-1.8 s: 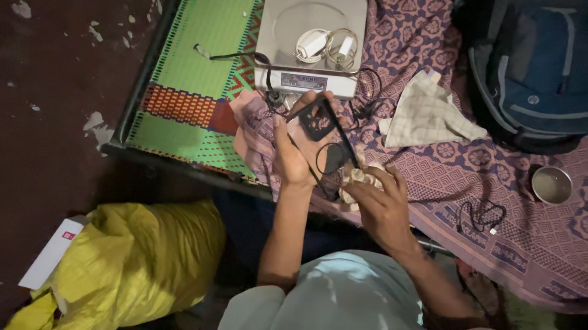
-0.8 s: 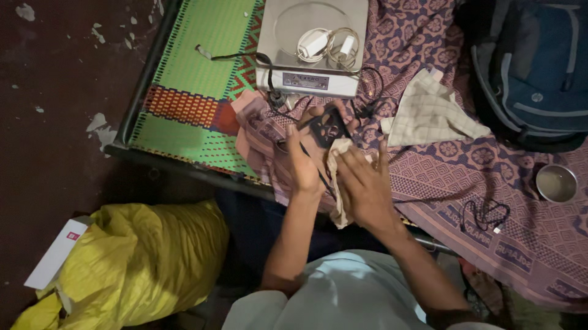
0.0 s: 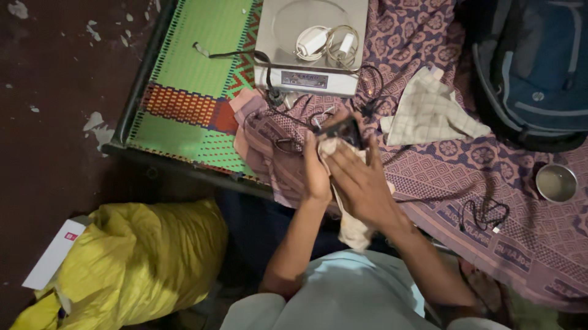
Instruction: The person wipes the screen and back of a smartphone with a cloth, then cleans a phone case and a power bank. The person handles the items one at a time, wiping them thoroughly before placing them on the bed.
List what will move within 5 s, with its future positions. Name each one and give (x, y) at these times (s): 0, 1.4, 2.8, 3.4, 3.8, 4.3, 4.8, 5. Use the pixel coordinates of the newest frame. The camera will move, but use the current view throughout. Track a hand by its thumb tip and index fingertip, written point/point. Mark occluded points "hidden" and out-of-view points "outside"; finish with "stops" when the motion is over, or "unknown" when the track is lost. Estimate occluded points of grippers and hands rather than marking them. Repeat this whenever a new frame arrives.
clear phone case with black rim: (345, 160) (342, 165) (329, 159) (321, 151) (327, 144) (343, 145) (350, 148) (344, 155)
crumpled beige wiping cloth: (349, 188) (343, 175) (340, 185) (335, 207) (348, 189) (359, 208) (373, 139) (366, 118)
left hand: (306, 129)/(344, 111) (304, 154)/(331, 129) (275, 151)/(304, 121) (266, 144)/(293, 115) (287, 121)/(311, 99) (310, 124)/(349, 103) (319, 126)/(349, 106) (326, 132)/(348, 121)
right hand: (334, 181)/(329, 157) (339, 176)/(343, 150) (336, 176)/(343, 154) (345, 200)/(350, 194) (354, 196)/(356, 194) (381, 173)/(369, 173) (343, 178)/(341, 161) (338, 153)/(340, 129)

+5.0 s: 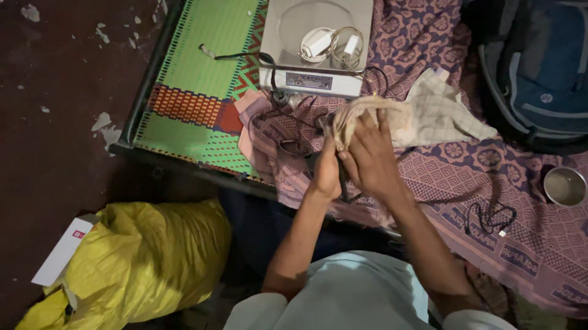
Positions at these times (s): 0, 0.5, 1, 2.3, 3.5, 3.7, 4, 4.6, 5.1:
clear phone case with black rim: (347, 156) (333, 141) hidden (334, 149) (340, 146) (339, 148) (346, 168) (346, 164) (329, 155)
crumpled beige wiping cloth: (369, 119) (358, 181) (352, 118) (358, 159) (363, 186) (407, 167) (351, 150) (360, 132) (354, 172)
left hand: (329, 133)/(352, 122) (299, 122)/(325, 91) (322, 138)/(350, 124) (295, 135)/(322, 113) (314, 134)/(349, 118) (314, 138)/(344, 125) (326, 146)/(354, 136) (336, 148)/(345, 126) (303, 148)/(309, 124)
right hand: (341, 154)/(343, 130) (345, 216)/(344, 203) (338, 147)/(343, 120) (355, 163)/(359, 149) (378, 192)/(376, 182) (401, 175)/(405, 167) (341, 166)/(343, 151) (353, 148)/(355, 134) (349, 183)/(351, 178)

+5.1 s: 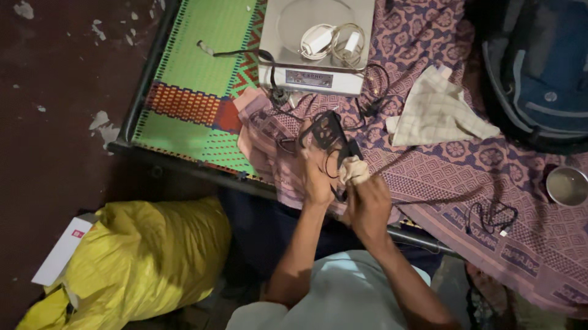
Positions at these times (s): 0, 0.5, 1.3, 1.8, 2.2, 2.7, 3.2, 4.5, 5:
clear phone case with black rim: (329, 155) (327, 156) (342, 175) (292, 165) (352, 191) (418, 174) (417, 174) (350, 156) (345, 157)
crumpled beige wiping cloth: (354, 172) (327, 154) (344, 210) (412, 166) (409, 171) stops
left hand: (302, 148)/(308, 124) (299, 149)/(309, 122) (317, 150)/(326, 145) (264, 149)/(270, 141) (330, 163)/(339, 159) (343, 173)/(336, 141) (345, 160)/(342, 141) (326, 157)/(354, 151) (323, 157)/(353, 151)
right hand: (349, 184)/(351, 178) (332, 178)/(321, 158) (346, 205)/(341, 195) (402, 173)/(409, 156) (356, 217)/(352, 186) (431, 185)/(412, 167) (432, 185)/(407, 167) (334, 185)/(357, 149) (333, 186)/(355, 154)

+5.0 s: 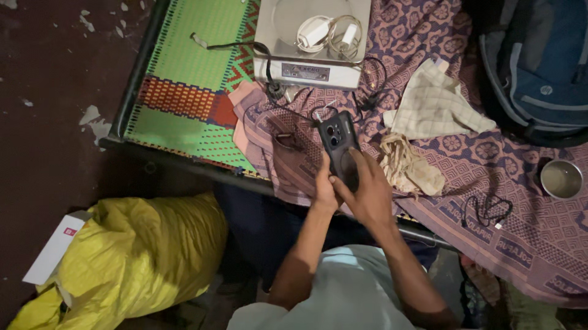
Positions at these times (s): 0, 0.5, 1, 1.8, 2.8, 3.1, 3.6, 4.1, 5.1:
clear phone case with black rim: (344, 151) (343, 154) (348, 150) (352, 152) (352, 148) (363, 154) (352, 146) (350, 144) (355, 149)
smartphone: (342, 149) (333, 145) (343, 146) (349, 151) (349, 146) (362, 153) (352, 146) (350, 143) (355, 148)
left hand: (321, 152)/(351, 145) (312, 145)/(343, 135) (326, 148)/(354, 141) (330, 151)/(358, 146) (337, 151)/(335, 123) (340, 129)/(345, 128) (336, 119)/(337, 122) (338, 121)/(336, 116) (329, 144)/(346, 142)
right hand: (331, 180)/(353, 148) (334, 187)/(354, 155) (339, 178)/(357, 150) (345, 179)/(361, 154) (355, 182)/(358, 154) (383, 178)/(360, 165) (356, 184)/(358, 173) (349, 185)/(351, 167) (370, 177)/(363, 164)

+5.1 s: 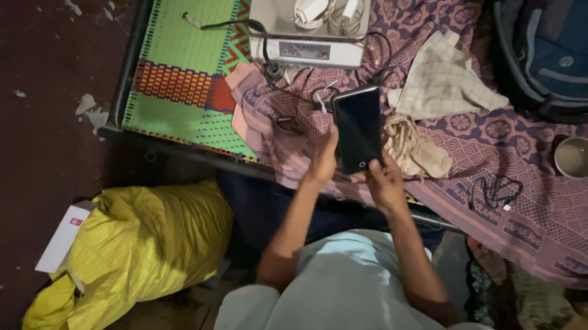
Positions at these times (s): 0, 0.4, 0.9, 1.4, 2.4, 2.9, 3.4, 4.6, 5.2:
clear phone case with black rim: (358, 131) (351, 139) (358, 142) (358, 146) (364, 148) (367, 156) (364, 155) (355, 144) (353, 145)
smartphone: (358, 130) (351, 139) (358, 141) (358, 145) (364, 148) (367, 156) (364, 155) (355, 144) (353, 145)
left hand: (330, 126)/(349, 124) (326, 132)/(342, 127) (333, 135)/(349, 130) (333, 138)/(347, 133) (342, 141)/(355, 134) (348, 146)/(355, 153) (349, 143)/(351, 158) (330, 133)/(346, 141) (333, 124)/(338, 126)
right hand: (374, 160)/(367, 146) (381, 143)/(379, 126) (373, 135)/(368, 133) (379, 131)/(381, 117) (387, 116)/(383, 109) (370, 127)/(365, 119) (365, 125)/(363, 118) (368, 149)/(369, 134) (367, 150)/(365, 144)

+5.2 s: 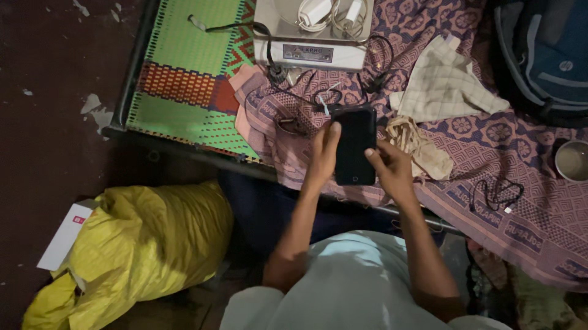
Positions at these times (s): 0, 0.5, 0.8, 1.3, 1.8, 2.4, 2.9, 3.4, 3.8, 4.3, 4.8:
clear phone case with black rim: (355, 147) (357, 152) (355, 157) (358, 156) (371, 147) (357, 145) (357, 145) (353, 149) (316, 149) (327, 148) (351, 135)
smartphone: (355, 147) (357, 152) (355, 157) (358, 156) (371, 147) (357, 145) (357, 145) (353, 149) (316, 149) (327, 148) (351, 135)
left hand: (335, 126)/(340, 128) (344, 120)/(347, 112) (373, 122)/(369, 113) (379, 122)/(376, 116) (354, 124)/(356, 115) (338, 135)/(345, 139) (335, 139)/(341, 153) (331, 139)/(339, 134) (311, 130)/(334, 131) (310, 134)/(342, 128) (312, 124)/(366, 102)
right hand: (369, 152)/(367, 146) (367, 152)/(365, 149) (362, 157)/(362, 153) (367, 156)/(366, 154) (381, 147)/(376, 143) (398, 128)/(387, 122) (383, 127)/(382, 139) (377, 137)/(373, 129) (479, 162)/(425, 129) (343, 204)/(366, 159) (345, 187)/(366, 159)

